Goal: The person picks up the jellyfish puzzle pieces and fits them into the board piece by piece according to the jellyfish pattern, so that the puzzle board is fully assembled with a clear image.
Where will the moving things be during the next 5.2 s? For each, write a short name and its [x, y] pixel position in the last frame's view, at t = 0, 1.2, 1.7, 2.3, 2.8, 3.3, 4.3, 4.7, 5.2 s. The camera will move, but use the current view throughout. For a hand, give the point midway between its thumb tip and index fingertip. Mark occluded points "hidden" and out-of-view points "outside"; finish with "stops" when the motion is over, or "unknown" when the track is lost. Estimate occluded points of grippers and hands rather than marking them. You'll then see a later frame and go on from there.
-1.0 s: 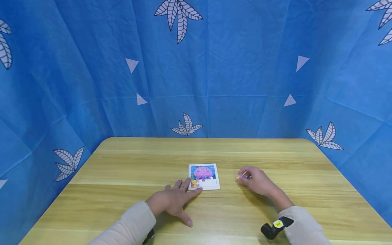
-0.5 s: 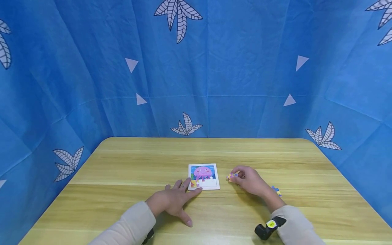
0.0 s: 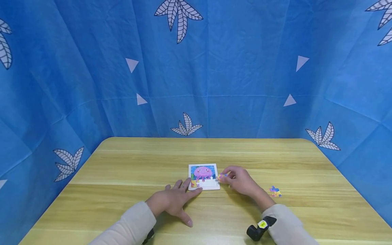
pink and orange puzzle piece: [222, 178] [205, 182] stops
right hand: [221, 177] [206, 179] [204, 179] [204, 179] [206, 180] [207, 182] [209, 179] [214, 177] [225, 174]

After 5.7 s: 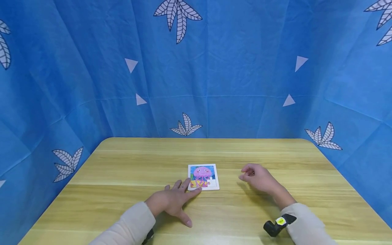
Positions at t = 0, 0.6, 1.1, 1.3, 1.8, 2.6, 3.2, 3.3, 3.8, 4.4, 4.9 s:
blue, pink and yellow puzzle piece: [275, 192] [275, 192] [275, 192] [274, 191] [275, 190] [271, 185] [254, 183] [251, 183] [235, 181] [219, 181] [213, 182]
right hand: [241, 174] [256, 179] [269, 187] [271, 188] [271, 188] [268, 185] [252, 179] [250, 178] [234, 177] [221, 178] [216, 178]

